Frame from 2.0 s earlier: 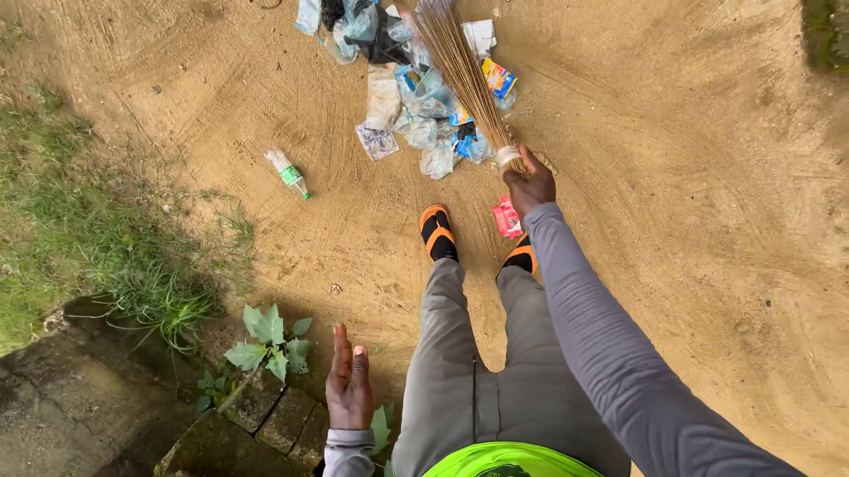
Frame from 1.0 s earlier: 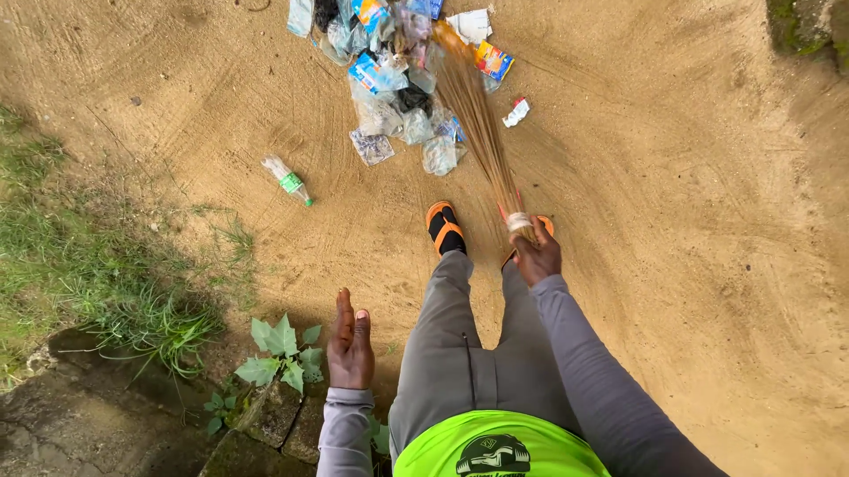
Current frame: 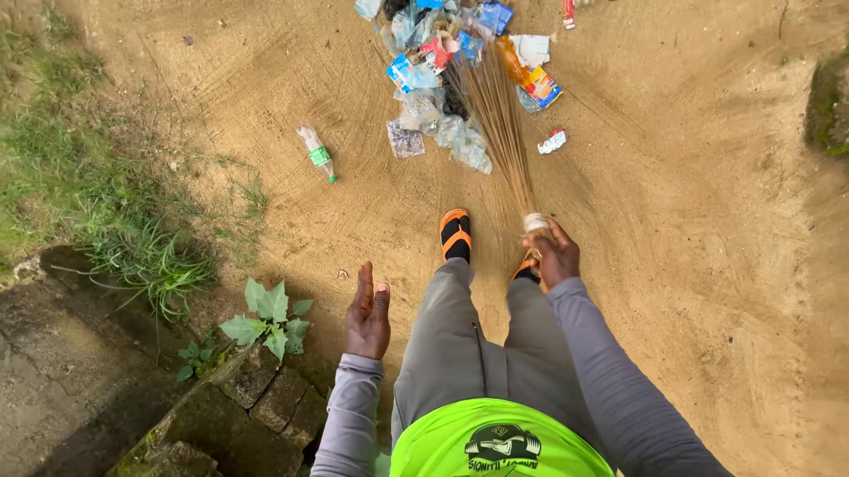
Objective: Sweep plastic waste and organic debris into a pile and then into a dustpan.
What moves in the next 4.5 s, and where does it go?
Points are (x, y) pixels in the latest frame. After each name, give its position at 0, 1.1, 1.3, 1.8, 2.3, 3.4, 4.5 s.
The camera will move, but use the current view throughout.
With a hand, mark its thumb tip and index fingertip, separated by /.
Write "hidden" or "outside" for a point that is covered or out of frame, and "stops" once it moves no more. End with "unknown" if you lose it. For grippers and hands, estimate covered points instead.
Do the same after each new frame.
brown stick broom: (505, 143) (479, 194) (390, 251) (396, 112) (210, 221) (264, 45) outside
red and white carton: (439, 50) (386, 70) (386, 70) (353, 77) (434, 31) stops
pile of plastic bags and wrappers: (438, 80) (426, 54) (426, 54) (381, 61) (290, 48) outside outside
left hand: (383, 289)/(362, 267) (466, 379)/(442, 373) (450, 406)/(429, 401) (305, 432)/(293, 423) (236, 383)/(232, 375) outside outside
right hand: (531, 237)/(535, 216) (546, 209)/(534, 179) (456, 246)/(437, 233) (447, 132)/(445, 114) (262, 230)/(255, 217) (293, 123)/(318, 97) outside

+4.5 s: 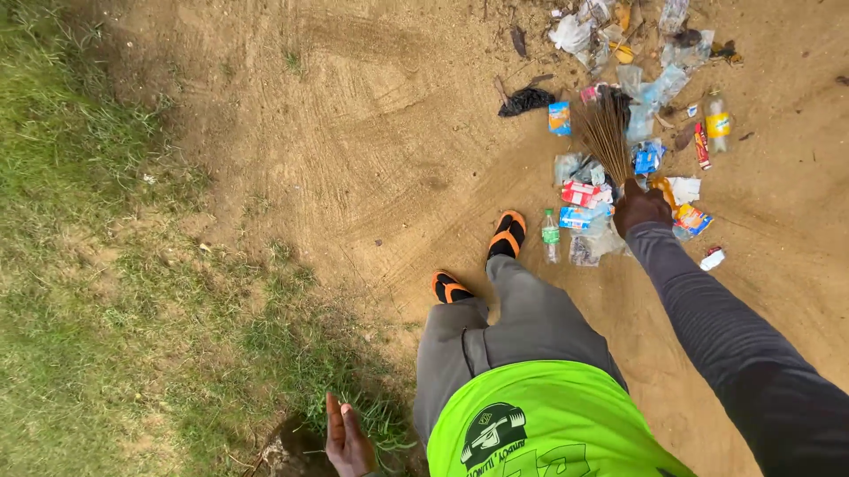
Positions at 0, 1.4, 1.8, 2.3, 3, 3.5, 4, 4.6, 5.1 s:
brown stick broom: (610, 148) outside outside outside outside outside outside outside outside
pile of plastic bags and wrappers: (617, 159) (593, 22) outside (611, 164) stops
left hand: (347, 406)/(328, 394) outside outside outside outside outside outside outside outside
right hand: (620, 209)/(626, 190) (451, 21)/outside outside outside outside outside outside outside outside

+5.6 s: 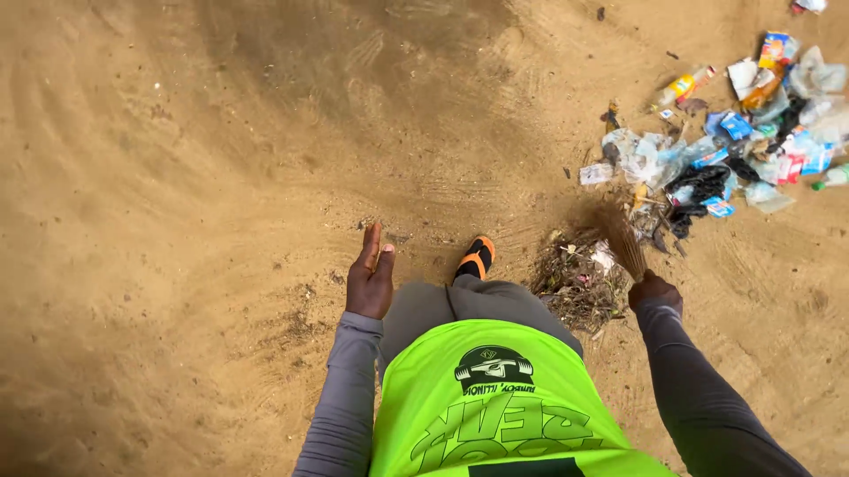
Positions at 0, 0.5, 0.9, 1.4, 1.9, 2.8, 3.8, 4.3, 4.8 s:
brown stick broom: (624, 244) (642, 228) (676, 153) (800, 7) outside outside outside outside hidden
pile of dry leaves and twigs: (581, 278) (601, 240) hidden hidden hidden hidden hidden hidden hidden
left hand: (391, 250)/(378, 225) (479, 102)/(472, 84) outside outside outside outside outside outside outside
right hand: (640, 287)/(644, 283) (657, 297)/(639, 294) (671, 224)/(656, 222) (780, 71)/(766, 79) outside outside outside outside outside

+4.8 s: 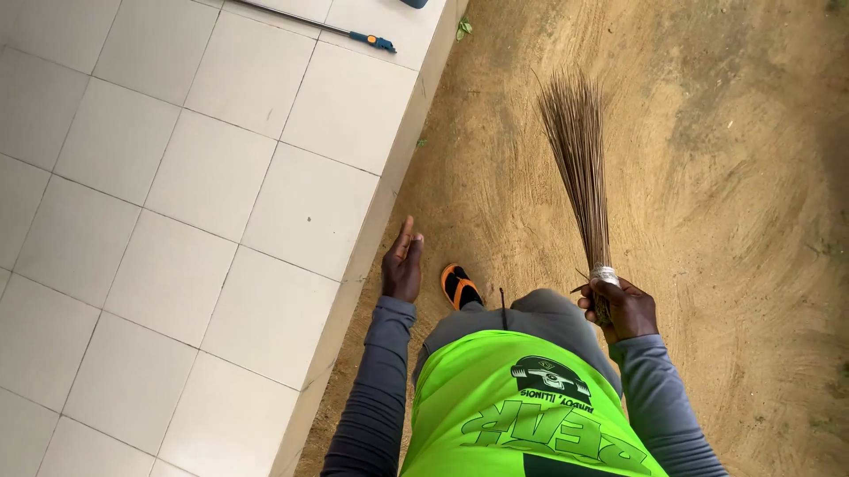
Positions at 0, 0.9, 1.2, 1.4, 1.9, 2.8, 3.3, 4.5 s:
brown stick broom: (585, 186) outside outside outside outside outside outside outside
long metal dustpan handle: (285, 15) (285, 15) (285, 15) (285, 15) (285, 15) (317, 6) outside outside
left hand: (418, 238)/(408, 219) outside outside outside outside outside outside outside
right hand: (598, 281)/(592, 283) outside outside outside outside outside outside outside

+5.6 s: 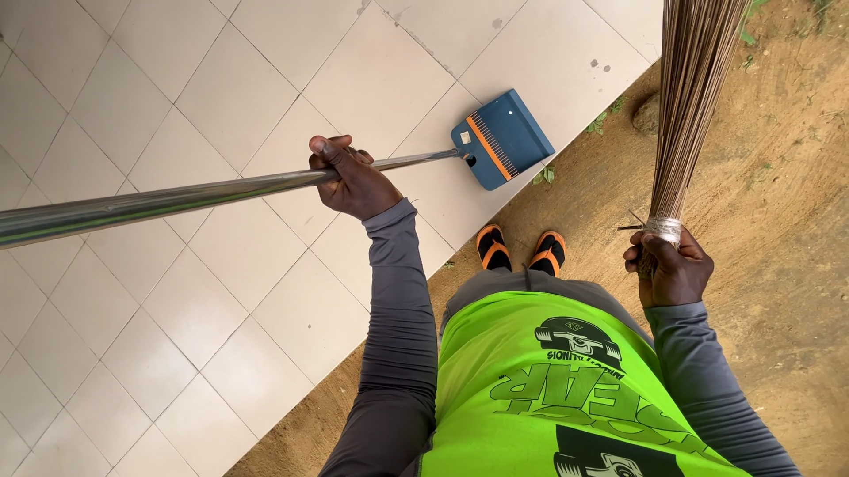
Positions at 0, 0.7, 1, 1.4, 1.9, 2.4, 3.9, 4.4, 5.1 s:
brown stick broom: (685, 113) (696, 119) (693, 124) (697, 122) (702, 116) (714, 116) (709, 126) (690, 126) (697, 134)
long metal dustpan handle: (259, 186) (261, 203) (264, 202) (272, 206) (281, 198) (285, 180) (297, 129) (274, 181) (368, 55)
left hand: (314, 143)/(346, 146) (314, 162)/(345, 161) (324, 160)/(356, 161) (347, 165)/(356, 173) (377, 160)/(373, 180) (384, 154)/(381, 173) (405, 129)/(403, 141) (343, 160)/(342, 173) (446, 91)/(437, 116)
right hand: (650, 238)/(647, 229) (653, 247)/(651, 239) (653, 247)/(650, 240) (659, 244)/(656, 236) (664, 239)/(661, 229) (669, 240)/(665, 234) (662, 247)/(658, 240) (655, 244)/(651, 238) (656, 253)/(652, 246)

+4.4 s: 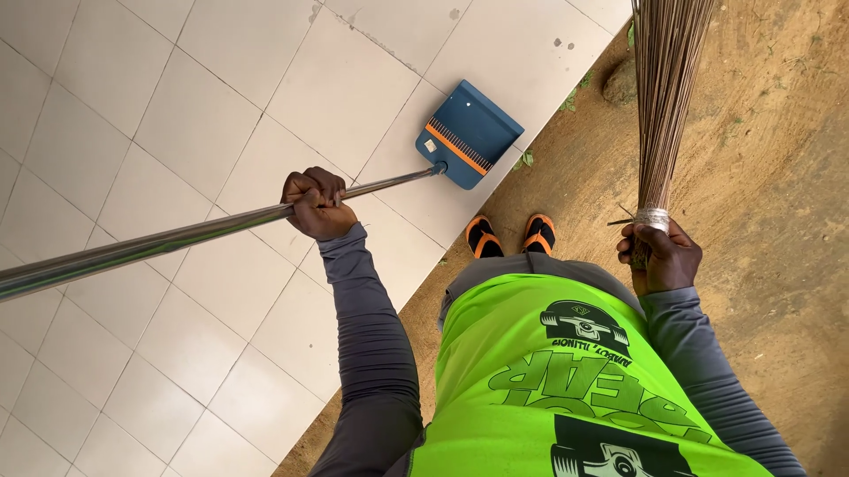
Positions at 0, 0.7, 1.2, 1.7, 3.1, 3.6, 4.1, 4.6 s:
brown stick broom: (662, 106) (671, 113) (689, 127) (650, 111) (703, 120) (709, 125) (779, 207) outside
blue dustpan with orange comb: (468, 134) (468, 134) (468, 134) (468, 130) (473, 131) (525, 76) (581, 142) (736, 218)
long metal dustpan handle: (245, 220) (324, 75) (258, 160) (258, 199) (254, 269) (260, 254) (307, 173) (518, 102)
left hand: (314, 190)/(315, 203) (410, 104)/(405, 131) (345, 141)/(340, 162) (353, 166)/(354, 182) (338, 211)/(341, 220) (328, 200)/(336, 211) (400, 155)/(399, 168) (621, 141)/(608, 155)
right hand: (643, 229)/(638, 223) (644, 237)/(640, 231) (652, 247)/(646, 241) (634, 227)/(629, 223) (670, 242)/(663, 236) (669, 250)/(662, 242) (691, 312)/(686, 305) (735, 376)/(732, 369)

